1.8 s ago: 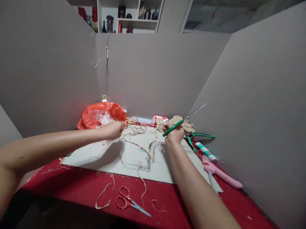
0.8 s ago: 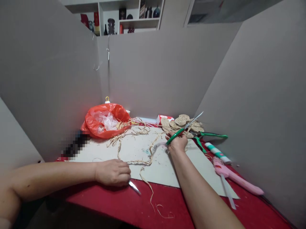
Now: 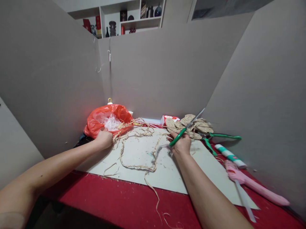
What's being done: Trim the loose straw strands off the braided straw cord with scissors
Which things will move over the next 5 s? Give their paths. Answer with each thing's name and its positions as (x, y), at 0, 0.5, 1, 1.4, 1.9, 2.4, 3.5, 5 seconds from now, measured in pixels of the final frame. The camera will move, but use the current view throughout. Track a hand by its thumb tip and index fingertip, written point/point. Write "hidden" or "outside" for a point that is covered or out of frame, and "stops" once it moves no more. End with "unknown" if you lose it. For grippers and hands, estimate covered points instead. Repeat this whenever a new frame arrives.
large green and orange scissors: (186, 128) (158, 126) (150, 133) (152, 146) (153, 146) (152, 146) (158, 137) (157, 138)
small red-handled scissors: (115, 156) (107, 146) stops
braided straw cord: (149, 169) (138, 151) (128, 155) (124, 159) (123, 158) (124, 156) (126, 156) (131, 149)
left hand: (112, 140)/(109, 142) (148, 137)/(146, 141) (139, 140)/(139, 144) (134, 139)/(136, 140) (134, 139)/(135, 139) (134, 139)/(134, 140) (141, 142)/(142, 143) (139, 140)/(139, 142)
right hand: (169, 130)/(178, 133) (146, 135)/(153, 132) (143, 137)/(150, 138) (150, 153)/(154, 149) (154, 150)/(158, 145) (151, 151)/(157, 147) (149, 142)/(154, 144) (151, 144)/(158, 145)

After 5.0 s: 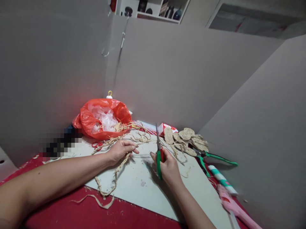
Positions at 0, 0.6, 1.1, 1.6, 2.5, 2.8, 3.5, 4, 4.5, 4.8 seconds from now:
large green and orange scissors: (158, 149) (147, 154) (147, 155) (147, 156) (161, 151) (168, 150) (169, 149) (166, 151) (160, 151) (148, 155)
braided straw cord: (127, 156) (124, 155) (123, 157) (121, 158) (134, 170) (133, 170) (132, 170) (128, 170) (124, 166) (119, 164)
left hand: (138, 148)/(137, 149) (132, 144)/(134, 142) (134, 143)/(132, 142) (134, 143)/(132, 141) (147, 164)/(143, 163) (146, 168)/(144, 167) (146, 163)/(147, 166) (146, 160)/(143, 165) (141, 151)/(141, 152) (134, 145)/(133, 148)
right hand: (151, 154)/(157, 156) (146, 160)/(153, 156) (145, 161)/(152, 159) (145, 161)/(152, 162) (147, 156)/(153, 155) (153, 152)/(159, 153) (154, 152)/(161, 152) (151, 154)/(158, 154) (152, 155)/(158, 159) (147, 162)/(152, 156)

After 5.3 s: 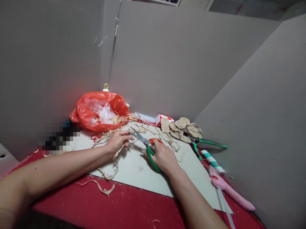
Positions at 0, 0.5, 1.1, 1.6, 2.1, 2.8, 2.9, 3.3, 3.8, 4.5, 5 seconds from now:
large green and orange scissors: (147, 145) (147, 144) (146, 144) (158, 141) (156, 138) (163, 136) (166, 136) (167, 136) (167, 136) (166, 135) (163, 136)
braided straw cord: (120, 150) (121, 148) (120, 149) (121, 148) (125, 153) (134, 154) (137, 152) (136, 154) (140, 151) (137, 153) (139, 150)
left hand: (134, 138)/(133, 138) (134, 137)/(132, 136) (131, 137)/(131, 133) (133, 137)/(132, 134) (140, 145)/(138, 144) (145, 152)/(143, 153) (145, 152)/(143, 153) (145, 154)/(145, 154) (145, 151)/(146, 155) (144, 149)/(144, 153) (144, 151)/(141, 151)
right hand: (146, 150)/(152, 146) (146, 149)/(151, 145) (146, 150)/(150, 148) (151, 145)/(158, 150) (146, 143)/(151, 142) (150, 141)/(155, 141) (152, 140)/(157, 140) (153, 141)/(157, 141) (154, 140)/(158, 140) (153, 140)/(156, 140) (150, 141)/(154, 141)

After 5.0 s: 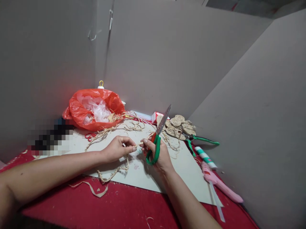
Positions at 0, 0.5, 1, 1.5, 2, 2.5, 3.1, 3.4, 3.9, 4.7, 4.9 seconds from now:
large green and orange scissors: (157, 134) (160, 134) (160, 134) (152, 137) (141, 143) (141, 141) (140, 143) (153, 136) (161, 134) (164, 132) (161, 133)
braided straw cord: (133, 149) (130, 153) (137, 153) (120, 149) (117, 147) (117, 146) (117, 145) (121, 146) (138, 148) stops
left hand: (138, 150)/(136, 150) (138, 146)/(136, 151) (141, 158)/(137, 159) (131, 140)/(131, 139) (125, 138)/(127, 137) (125, 135)/(126, 137) (125, 133)/(126, 132) (131, 137)/(131, 137) (140, 155)/(138, 150) (139, 150)/(140, 151) (138, 148)/(139, 149)
right hand: (144, 139)/(148, 139) (145, 139)/(151, 139) (146, 140)/(151, 139) (142, 142)/(148, 144) (141, 149)/(145, 144) (141, 146)/(146, 143) (137, 147)/(145, 148) (143, 140)/(148, 144) (146, 139)/(153, 139) (149, 138)/(155, 137) (147, 138)/(152, 138)

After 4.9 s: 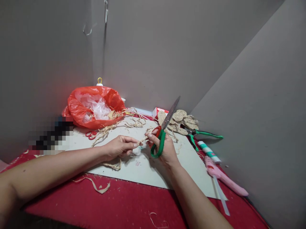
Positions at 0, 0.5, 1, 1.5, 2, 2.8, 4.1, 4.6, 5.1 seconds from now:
large green and orange scissors: (163, 128) (144, 137) (144, 137) (142, 139) (148, 136) (145, 138) (145, 137) (148, 137) (149, 134)
braided straw cord: (140, 144) (118, 147) (117, 146) (116, 148) (117, 147) (118, 147) (118, 147) (118, 146) (120, 149)
left hand: (139, 144)/(140, 145) (128, 130)/(128, 131) (127, 131)/(128, 130) (126, 130)/(126, 130) (128, 130)/(128, 129) (125, 129)/(129, 128) (125, 129)/(128, 125) (125, 129)/(127, 125) (129, 131)/(131, 133)
right hand: (148, 134)/(154, 134) (142, 143)/(148, 140) (144, 142)/(149, 138) (141, 144)/(148, 140) (144, 141)/(151, 143) (142, 144)/(149, 139) (143, 143)/(151, 141) (144, 142)/(152, 143) (141, 139)/(149, 143)

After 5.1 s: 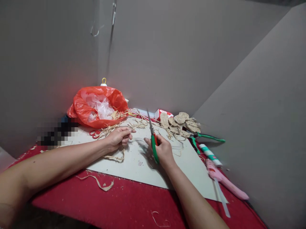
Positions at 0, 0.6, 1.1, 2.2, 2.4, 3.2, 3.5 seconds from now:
large green and orange scissors: (153, 135) (168, 130) (162, 130) (146, 138) (146, 138) (147, 137) (156, 133)
braided straw cord: (123, 148) (143, 145) (142, 144) (120, 147) (120, 147) (121, 146) (131, 147)
left hand: (133, 131)/(135, 133) (144, 145)/(143, 148) (143, 146)/(146, 145) (131, 129)/(130, 129) (130, 129)/(130, 129) (131, 128)/(132, 128) (141, 141)/(140, 143)
right hand: (145, 139)/(152, 143) (152, 134)/(160, 135) (148, 137)/(154, 137) (145, 144)/(151, 141) (144, 144)/(151, 142) (145, 142)/(152, 144) (144, 139)/(149, 139)

